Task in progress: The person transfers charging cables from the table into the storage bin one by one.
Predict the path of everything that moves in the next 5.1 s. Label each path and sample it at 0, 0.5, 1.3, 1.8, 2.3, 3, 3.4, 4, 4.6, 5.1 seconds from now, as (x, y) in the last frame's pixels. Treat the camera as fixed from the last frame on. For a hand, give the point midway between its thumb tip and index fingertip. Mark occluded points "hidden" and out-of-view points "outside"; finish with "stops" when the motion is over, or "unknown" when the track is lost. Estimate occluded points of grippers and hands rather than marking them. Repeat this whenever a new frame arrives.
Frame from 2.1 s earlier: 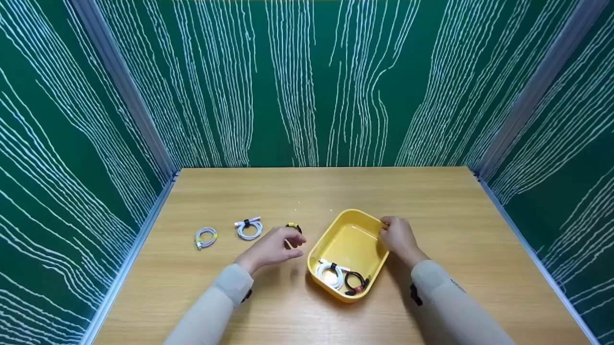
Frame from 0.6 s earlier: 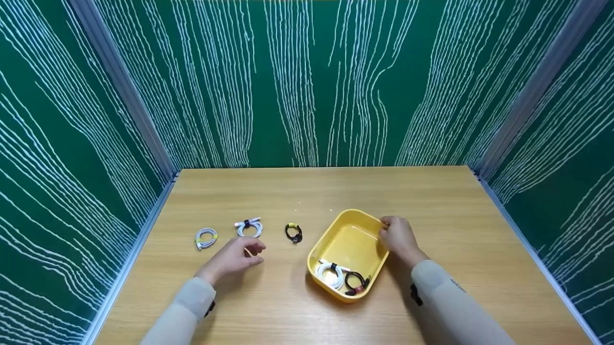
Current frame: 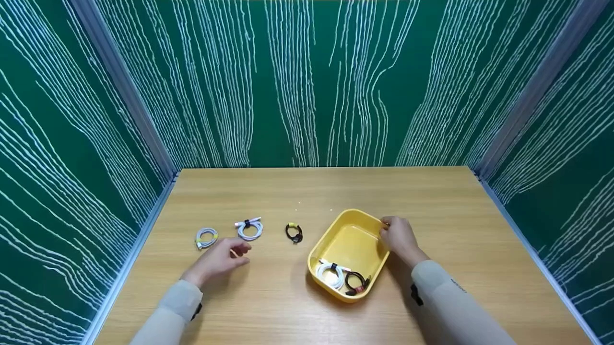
left hand: (262, 253) (252, 253) (238, 242) (231, 239) (232, 233) (228, 231) (225, 232) stops

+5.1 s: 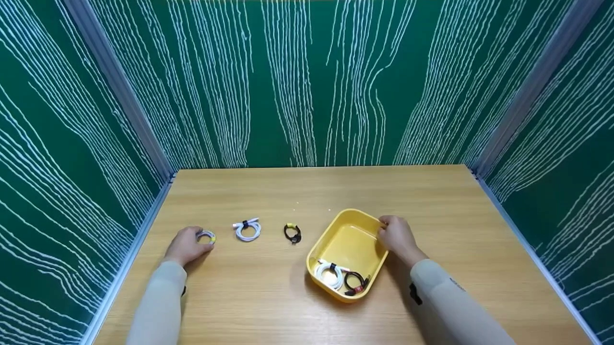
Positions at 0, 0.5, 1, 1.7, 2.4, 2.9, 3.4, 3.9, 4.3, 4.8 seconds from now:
coiled white cable with yellow tie: (204, 239) (204, 236) (207, 235) (216, 232) (226, 227) (236, 225) (245, 223) (251, 223) (254, 222) (260, 223)
left hand: (219, 236) (219, 234) (221, 232) (232, 228) (242, 224) (251, 222) (261, 221) (265, 221) (270, 220) (276, 220)

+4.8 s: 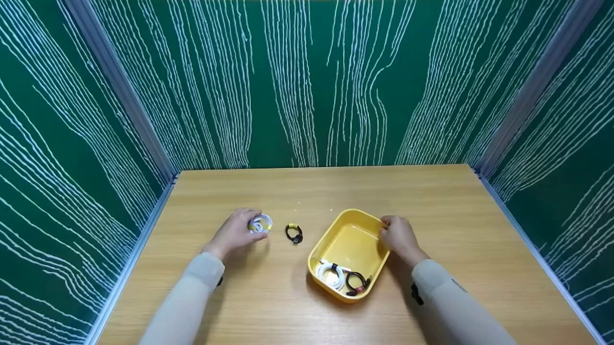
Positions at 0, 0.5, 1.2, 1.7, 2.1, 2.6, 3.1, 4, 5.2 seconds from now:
coiled white cable with yellow tie: (261, 223) (269, 224) (281, 222) (291, 222) (300, 222) (308, 223) (318, 224) (332, 226) (353, 230)
left hand: (277, 221) (285, 222) (298, 221) (309, 221) (317, 221) (326, 222) (336, 223) (349, 225) (370, 229)

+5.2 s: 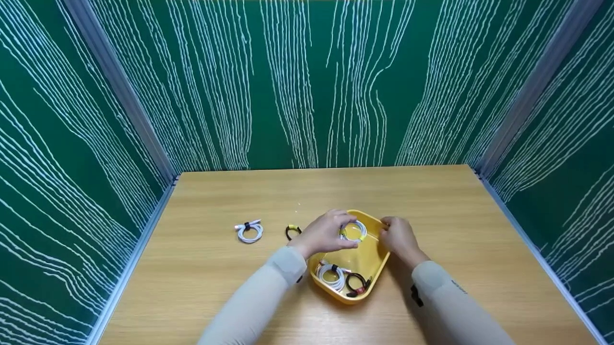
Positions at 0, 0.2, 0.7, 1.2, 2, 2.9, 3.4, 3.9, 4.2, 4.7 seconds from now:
coiled white cable with yellow tie: (353, 231) (356, 232) (359, 235) (360, 237) (365, 251) (370, 259) stops
left hand: (370, 230) (373, 232) (376, 234) (377, 238) (380, 251) (384, 261) (384, 263) (383, 263) (385, 261) (384, 257)

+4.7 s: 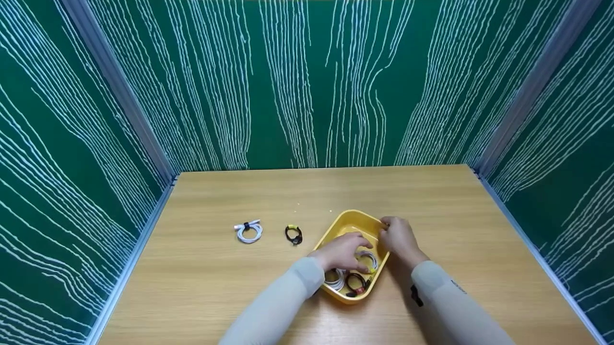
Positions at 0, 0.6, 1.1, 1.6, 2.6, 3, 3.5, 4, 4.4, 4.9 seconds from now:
left hand: (383, 257) (378, 255) (375, 252) (369, 249) (349, 241) (343, 241) (334, 237) (327, 234) (322, 232) (317, 232)

